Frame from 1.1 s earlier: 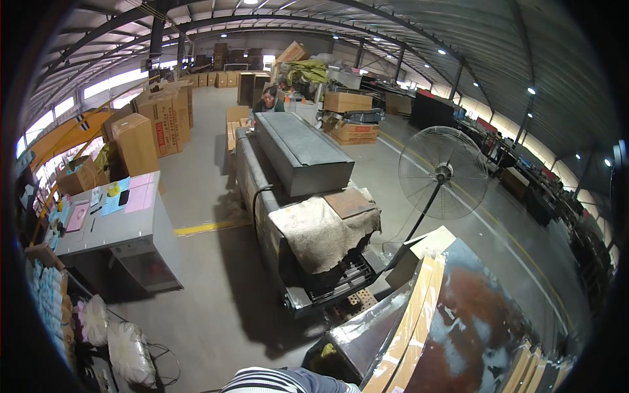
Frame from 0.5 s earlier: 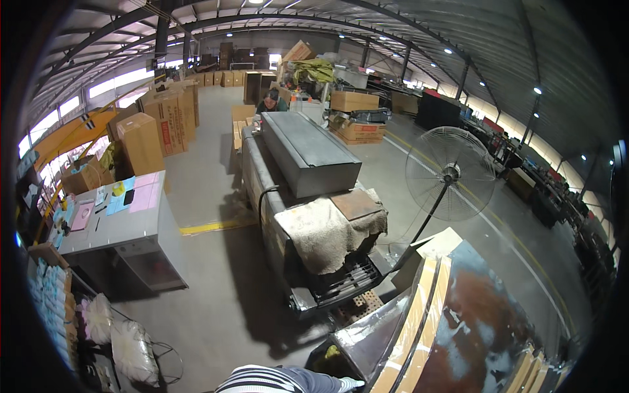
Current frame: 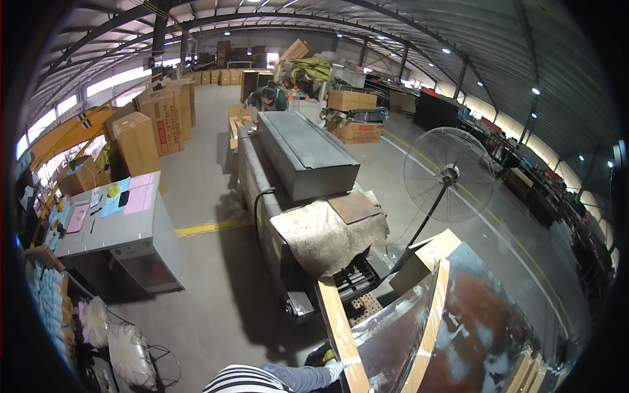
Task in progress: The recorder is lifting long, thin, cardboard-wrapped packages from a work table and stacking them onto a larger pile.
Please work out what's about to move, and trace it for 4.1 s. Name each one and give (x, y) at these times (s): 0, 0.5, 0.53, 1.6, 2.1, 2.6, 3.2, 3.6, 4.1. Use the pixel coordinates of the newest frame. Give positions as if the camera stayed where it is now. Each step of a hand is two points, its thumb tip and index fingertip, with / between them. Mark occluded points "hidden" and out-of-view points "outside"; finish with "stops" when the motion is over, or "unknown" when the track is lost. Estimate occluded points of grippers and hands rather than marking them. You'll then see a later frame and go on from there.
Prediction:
long wrapped cardboard package: (341, 334) (367, 325) (359, 319) outside outside outside outside outside (468, 370)
long wrapped cardboard package: (431, 324) (431, 324) (431, 324) (431, 324) (431, 324) outside outside outside (472, 381)
bundle of long wrapped cardboard packages: (531, 373) (531, 373) (531, 373) (531, 373) (531, 373) hidden outside hidden outside
left hand: (351, 361)/(349, 361) (351, 333)/(354, 335) (356, 331)/(358, 332) outside outside outside outside outside outside
right hand: outside/(377, 385) (372, 373)/(397, 363) (380, 380)/(407, 371) unknown

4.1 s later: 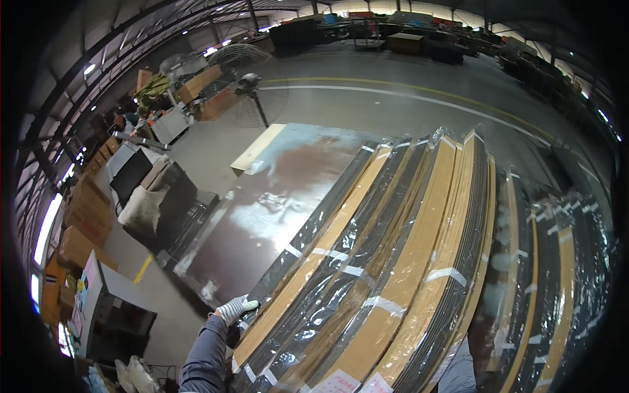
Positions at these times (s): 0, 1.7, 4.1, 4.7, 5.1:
bundle of long wrapped cardboard packages: (383, 280) (303, 226) (578, 318) stops
long wrapped cardboard package: hidden (496, 282) (568, 327) (549, 311) (526, 314)
bundle of long wrapped cardboard packages: (541, 290) (541, 290) (541, 290) (550, 324) (551, 319)
left hand: (259, 304)/(262, 301) (251, 344)/(258, 331) (545, 378)/(546, 357) (531, 367)/(519, 363) (499, 372)/(490, 369)
right hand: (464, 312)/(453, 303) (446, 346)/(464, 334) unknown

